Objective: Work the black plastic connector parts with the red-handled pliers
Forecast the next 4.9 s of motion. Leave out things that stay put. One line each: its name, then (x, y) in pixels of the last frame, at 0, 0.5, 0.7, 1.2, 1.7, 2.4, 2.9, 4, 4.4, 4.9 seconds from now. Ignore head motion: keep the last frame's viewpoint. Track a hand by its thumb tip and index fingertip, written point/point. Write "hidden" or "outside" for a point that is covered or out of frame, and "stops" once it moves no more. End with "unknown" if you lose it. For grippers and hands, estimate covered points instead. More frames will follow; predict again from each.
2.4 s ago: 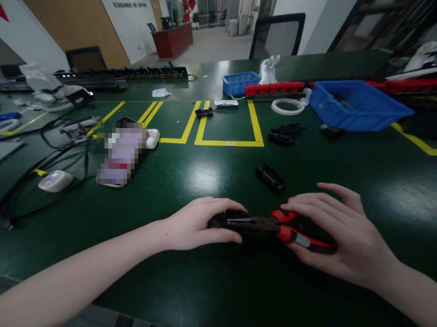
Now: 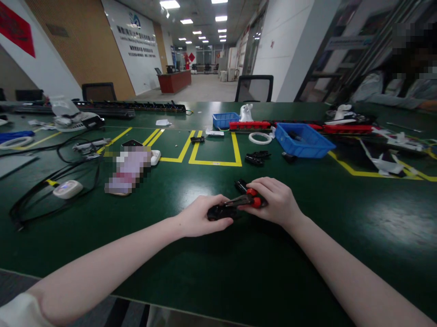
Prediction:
red-handled needle-nose pliers: (251, 200) (249, 205) (249, 205) stops
black plastic connector: (223, 212) (223, 217) stops
left hand: (232, 222)/(232, 210) (233, 232)/(234, 214) (234, 232)/(235, 214) (235, 231)/(235, 213) (235, 230)/(235, 212) (236, 231)/(217, 219) stops
right hand: (243, 203)/(246, 192) (253, 195)/(244, 195) (253, 195)/(244, 197) (250, 196)/(243, 198) (250, 197)/(244, 200) (246, 197)/(244, 203) stops

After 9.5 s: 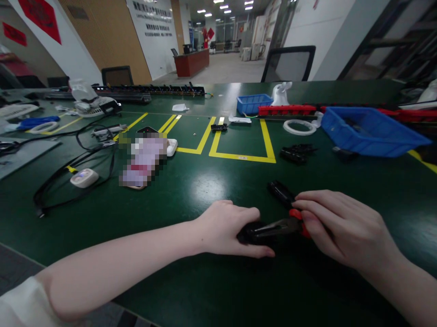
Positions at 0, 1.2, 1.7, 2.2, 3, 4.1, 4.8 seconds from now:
right hand: (305, 211)/(294, 208) (300, 212)/(293, 214) (299, 213)/(295, 218) (301, 212)/(295, 217) (303, 212)/(296, 215) (306, 210)/(299, 208) (300, 213)/(295, 218)

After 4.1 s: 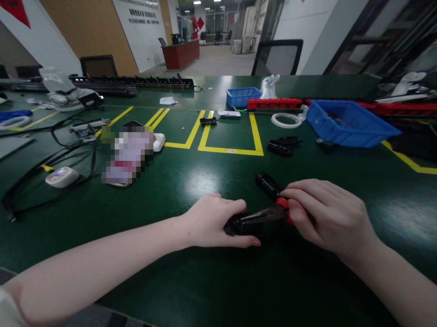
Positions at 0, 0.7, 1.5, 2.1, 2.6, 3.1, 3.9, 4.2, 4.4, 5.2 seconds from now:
red-handled needle-nose pliers: (284, 212) (279, 216) (274, 216) (275, 217) (279, 217) stops
right hand: (290, 199)/(283, 198) (283, 201)/(280, 206) (270, 212)/(271, 205) (272, 207)/(274, 208) (275, 206)/(277, 206) (273, 207)/(276, 207) (279, 205)/(280, 206) stops

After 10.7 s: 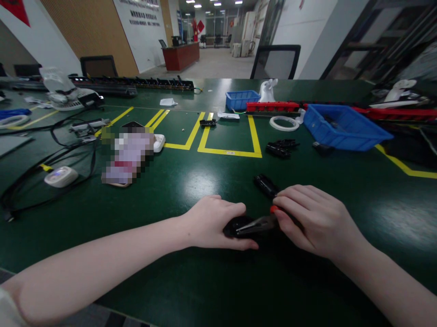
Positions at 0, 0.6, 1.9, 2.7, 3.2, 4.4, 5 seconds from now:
red-handled needle-nose pliers: (275, 220) (274, 218) (274, 220) (272, 221) (272, 221) (278, 217) (277, 205)
black plastic connector: (240, 228) (240, 228) (239, 232) (240, 233) (239, 234) (239, 232) (240, 241)
left hand: (258, 250)/(234, 225) (261, 252)/(233, 225) (260, 257)/(233, 228) (260, 258)/(234, 230) (258, 257)/(234, 231) stops
right hand: (275, 207)/(274, 209) (276, 206)/(273, 208) (275, 207)/(272, 209) (274, 208)/(272, 214) (273, 209)/(269, 216) (282, 204)/(271, 206) (273, 202)/(279, 199)

